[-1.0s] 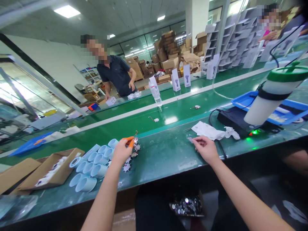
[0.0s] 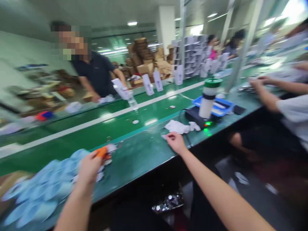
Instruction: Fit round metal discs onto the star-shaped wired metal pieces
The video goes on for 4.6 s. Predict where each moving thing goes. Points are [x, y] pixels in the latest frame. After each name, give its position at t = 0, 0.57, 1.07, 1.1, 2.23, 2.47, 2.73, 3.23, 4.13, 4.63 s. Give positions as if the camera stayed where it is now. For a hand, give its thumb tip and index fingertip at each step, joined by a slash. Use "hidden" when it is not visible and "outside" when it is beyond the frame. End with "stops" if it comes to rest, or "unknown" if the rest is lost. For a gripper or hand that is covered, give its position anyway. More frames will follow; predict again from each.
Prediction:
star-shaped wired metal piece: [111, 148] [132, 152] [124, 128] [123, 130] [133, 128] stops
star-shaped wired metal piece: hidden hidden hidden hidden hidden hidden hidden hidden [100, 168] [121, 172]
left hand: [115, 145]/[115, 145] [130, 149]/[129, 153] [124, 124]/[122, 124] [123, 124]/[121, 124] [123, 164]/[120, 152] [160, 197]/[163, 184] [151, 184]/[155, 175] unknown

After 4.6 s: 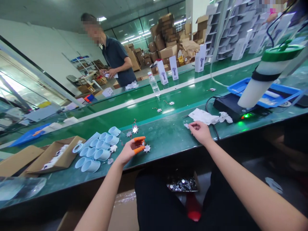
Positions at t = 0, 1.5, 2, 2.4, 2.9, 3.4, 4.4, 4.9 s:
small flat grey scraper: [187, 126] [149, 145] [150, 145] [150, 147] [157, 141] [179, 128] stops
left hand: [145, 147]/[145, 137] [148, 148]/[148, 143] [149, 149]/[149, 143] [150, 149]/[150, 143] [146, 147]/[144, 139] [123, 152]/[128, 141] [141, 152]/[147, 145] [141, 148]/[145, 148]
right hand: [188, 125]/[189, 126] [150, 145]/[151, 145] [151, 146]/[150, 146] [153, 147]/[150, 148] [158, 141]/[159, 141] [180, 128]/[182, 128] stops

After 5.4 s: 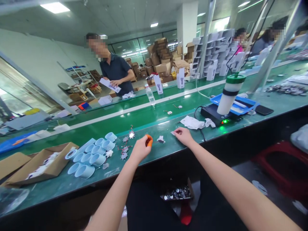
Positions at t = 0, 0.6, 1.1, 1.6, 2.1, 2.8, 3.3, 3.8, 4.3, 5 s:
star-shaped wired metal piece: [161, 140] [151, 151] [151, 154] stops
white wiping cloth: [193, 123] [188, 121] [193, 122] [170, 137] [155, 144] [161, 150] [159, 150] [156, 153] stops
small flat grey scraper: [173, 133] [179, 135] stops
left hand: [151, 142]/[152, 141] [146, 152]/[148, 150] [142, 151]/[142, 146] [142, 152]/[143, 147] stops
right hand: [174, 133]/[175, 134] [190, 127]/[188, 126] [202, 124]/[203, 122] [173, 139]/[171, 138] [156, 146]/[156, 145] [157, 157]/[159, 156] [156, 155]/[157, 153] [153, 157]/[155, 155] [155, 160]/[157, 159] [155, 161]/[155, 159]

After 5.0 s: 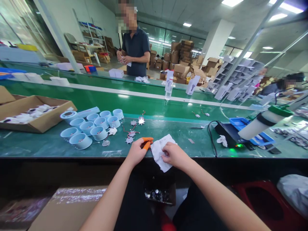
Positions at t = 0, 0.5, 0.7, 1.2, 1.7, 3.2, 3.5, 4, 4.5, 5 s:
white wiping cloth: [163, 151] [163, 152] [162, 152] [162, 152] [162, 152] [164, 152] [170, 150] [177, 186] [159, 184] [156, 189]
right hand: [163, 158]/[164, 156] [163, 158]/[163, 157] [162, 157]/[163, 157] [162, 157]/[162, 156] [161, 157]/[161, 153] [165, 153]/[164, 151] [171, 147]/[172, 147] [179, 181]/[177, 176] [164, 177]/[165, 176] [160, 186]/[159, 187]

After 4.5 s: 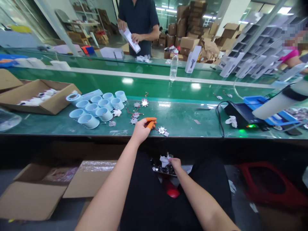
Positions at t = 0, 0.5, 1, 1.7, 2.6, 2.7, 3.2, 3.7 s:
star-shaped wired metal piece: [162, 130] [162, 130] [162, 130] [168, 117] [189, 79] stops
white wiping cloth: [165, 160] [162, 164] [208, 157] [216, 113] stops
left hand: [155, 122]/[156, 120] [155, 121]/[156, 119] [157, 125]/[159, 121] [161, 110]/[163, 112] [152, 87]/[151, 86] [147, 89]/[147, 88] [146, 102]/[143, 95] [144, 105]/[143, 97]
right hand: [169, 155]/[170, 154] [165, 161]/[165, 162] [214, 142]/[210, 141] [208, 117]/[205, 112] [201, 118]/[198, 118] [204, 116]/[200, 115] [220, 114]/[209, 112] [210, 123]/[204, 118]

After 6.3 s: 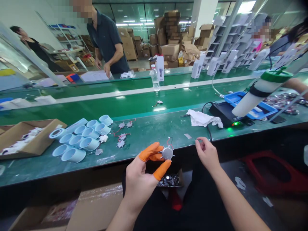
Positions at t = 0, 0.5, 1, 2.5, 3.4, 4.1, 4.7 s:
star-shaped wired metal piece: [167, 154] [169, 157] [170, 158] [163, 157] [166, 163] [169, 157] [168, 154]
white wiping cloth: [201, 119] [201, 119] [201, 119] [161, 145] [160, 147] [169, 144] [169, 141]
left hand: [166, 163]/[157, 144] [168, 168]/[157, 148] [169, 169]/[157, 149] [167, 163]/[155, 149] [170, 170]/[157, 157] [171, 165]/[153, 152] [169, 162]/[160, 149]
right hand: [197, 141]/[196, 141] [192, 144]/[190, 138] [192, 145]/[190, 140] [169, 159]/[170, 158] [168, 166]/[174, 162] [181, 156]/[183, 159] [175, 154]/[179, 153]

